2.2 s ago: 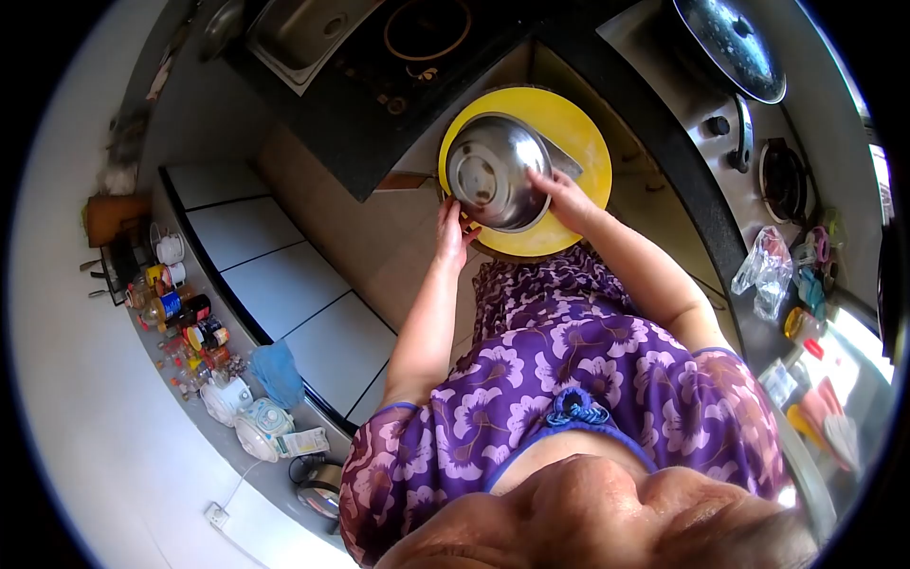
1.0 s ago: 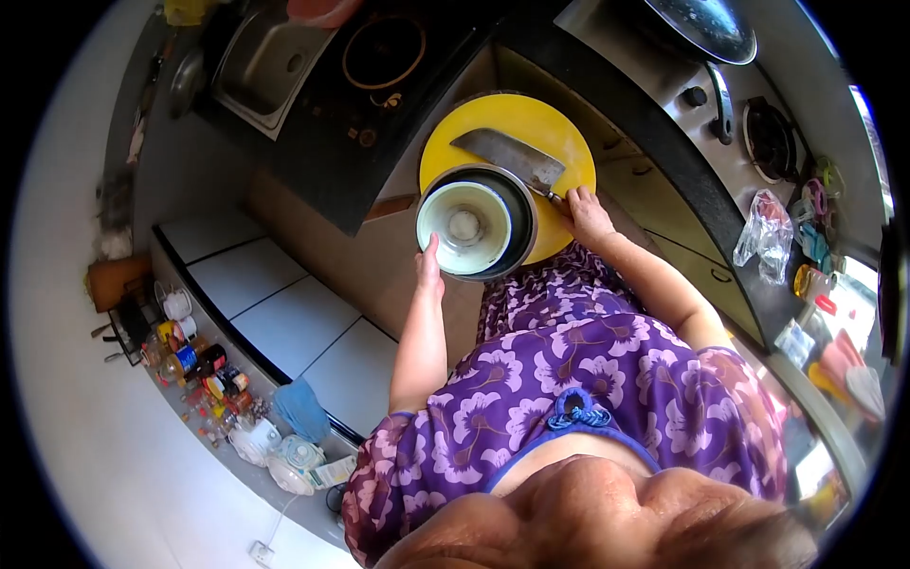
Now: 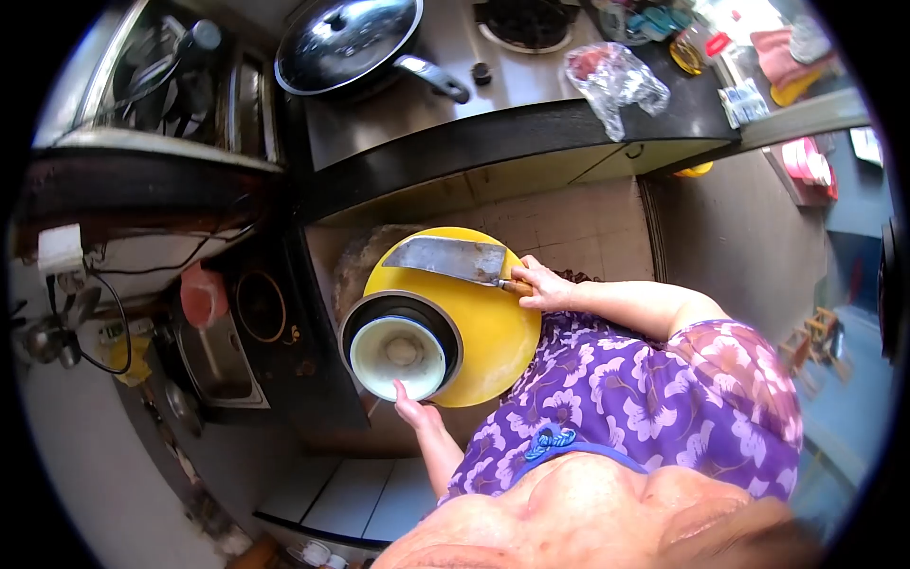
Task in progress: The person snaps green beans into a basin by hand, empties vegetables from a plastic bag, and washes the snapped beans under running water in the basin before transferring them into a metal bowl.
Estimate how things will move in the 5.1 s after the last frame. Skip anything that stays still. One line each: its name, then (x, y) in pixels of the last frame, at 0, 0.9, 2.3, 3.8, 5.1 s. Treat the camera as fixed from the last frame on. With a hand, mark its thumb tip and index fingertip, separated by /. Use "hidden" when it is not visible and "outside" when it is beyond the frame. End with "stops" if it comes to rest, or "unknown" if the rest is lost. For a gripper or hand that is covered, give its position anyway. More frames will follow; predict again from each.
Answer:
round yellow cutting board: (452, 316) (538, 313) (552, 283) (615, 201) (535, 129)
cleaver with wooden handle: (458, 262) (599, 266) (622, 250) (663, 167) (564, 107)
stainless steel bowl: (401, 346) (499, 281) (517, 244) (589, 192) (500, 151)
pale green ceramic bowl: (398, 357) (486, 278) (502, 232) (573, 143) (507, 95)
left hand: (392, 379)/(401, 372) (453, 282)/(454, 285) (467, 241)/(474, 242) (547, 181)/(550, 177) (499, 167)/(477, 179)
right hand: (523, 302)/(513, 280) (610, 321)/(618, 301) (620, 313)/(633, 297) (679, 214)/(692, 193) (544, 139)/(533, 107)

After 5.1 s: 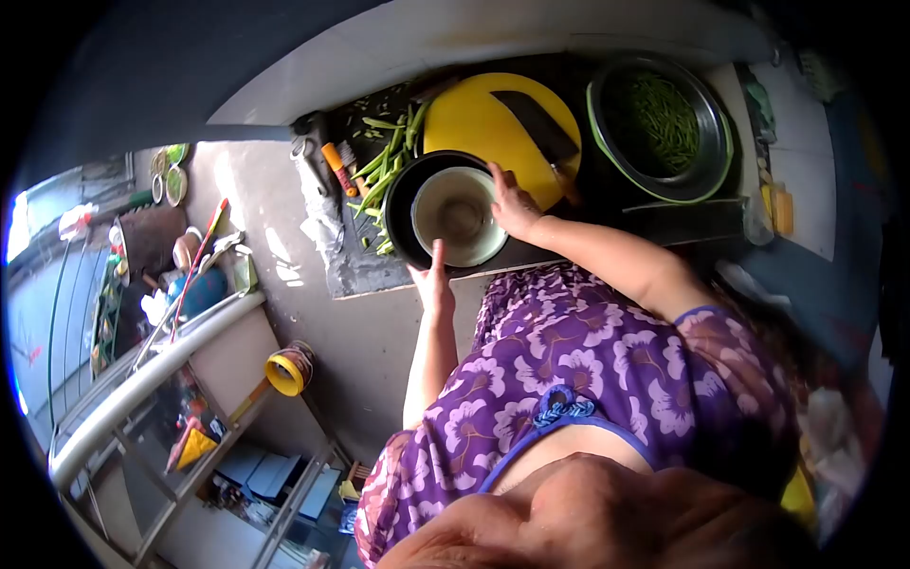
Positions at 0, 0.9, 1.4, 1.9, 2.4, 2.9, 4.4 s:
stainless steel bowl: (445, 211) (356, 301) (397, 232) (468, 151) (430, 146) (455, 126) (455, 126)
pale green ceramic bowl: (459, 216) (465, 233) (357, 281) stops
snapped green beans: (657, 124) (657, 124) (657, 124) (657, 124) (657, 124) (589, 168) (449, 119)
left hand: (438, 243)/(416, 235) (365, 332)/(367, 319) (385, 282)/(393, 267) (444, 187)/(448, 181) (418, 191)/(407, 200) (573, 157)/(548, 128) (461, 144)/(437, 102)
right hand: (495, 204)/(495, 164) (500, 211)/(503, 199) (495, 213)/(495, 209) (612, 136)/(647, 123) (559, 110)/(564, 90) (574, 128)/(580, 107) (467, 147)/(441, 93)

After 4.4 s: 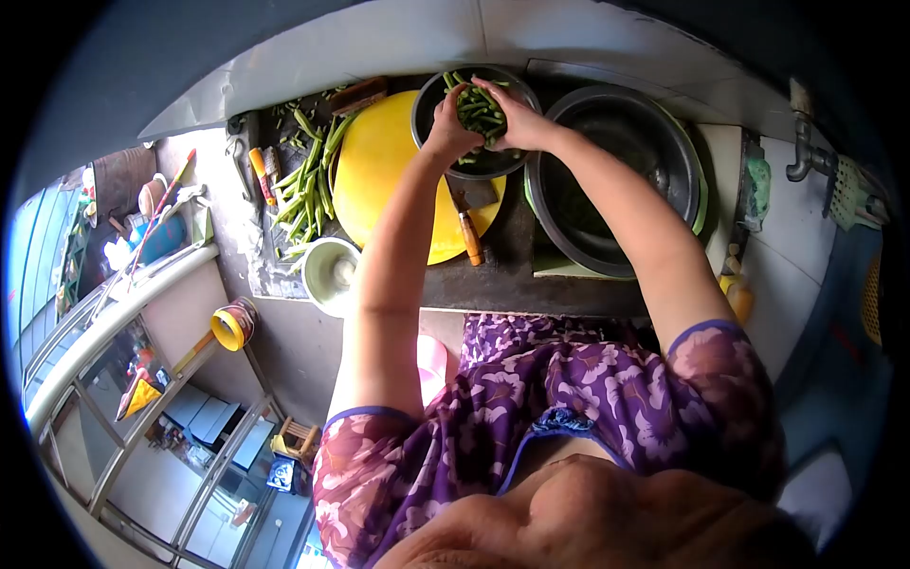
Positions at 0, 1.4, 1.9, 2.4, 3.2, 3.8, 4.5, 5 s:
left hand: (483, 140)/(466, 87) (586, 234)/(590, 196) (571, 165)/(574, 119) (475, 141)/(469, 110) (584, 197)/(584, 186) (487, 170)/(488, 171) (483, 185)/(470, 186) (462, 169)/(441, 149)
right hand: (491, 146)/(476, 81) (607, 201)/(600, 201) (579, 135)/(571, 129) (490, 127)/(494, 98) (590, 236)/(586, 227) (500, 149)/(495, 132) (609, 169)/(603, 167) (587, 107)/(579, 105)

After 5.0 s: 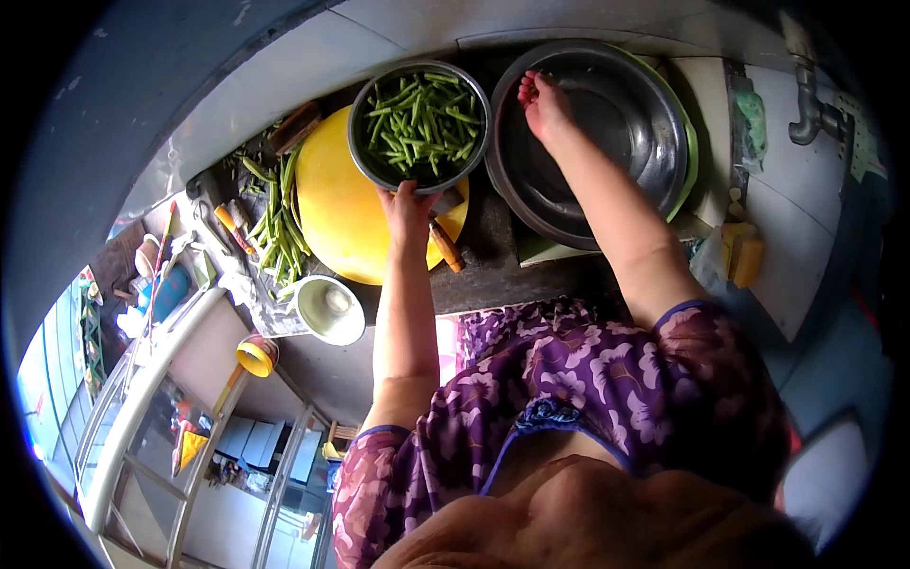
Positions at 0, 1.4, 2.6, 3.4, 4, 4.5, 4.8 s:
stainless steel bowl: (419, 127) (447, 231) (462, 234) (456, 226) (451, 230) (459, 226) (461, 223)
snapped green beans: (421, 124) (449, 228) (468, 228) (455, 224) (458, 226) (465, 221) (466, 219)
left hand: (412, 183)/(387, 165) (436, 289)/(412, 268) (443, 293)/(419, 269) (444, 285)/(418, 260) (437, 289)/(407, 266) (440, 285)/(412, 263) (440, 283)/(414, 261)
right hand: (536, 73)/(526, 72) (525, 141)/(524, 136) (587, 106)/(579, 106) (486, 222)/(480, 217) (564, 199)/(559, 189) (597, 196)/(592, 189) (627, 110)/(634, 101)

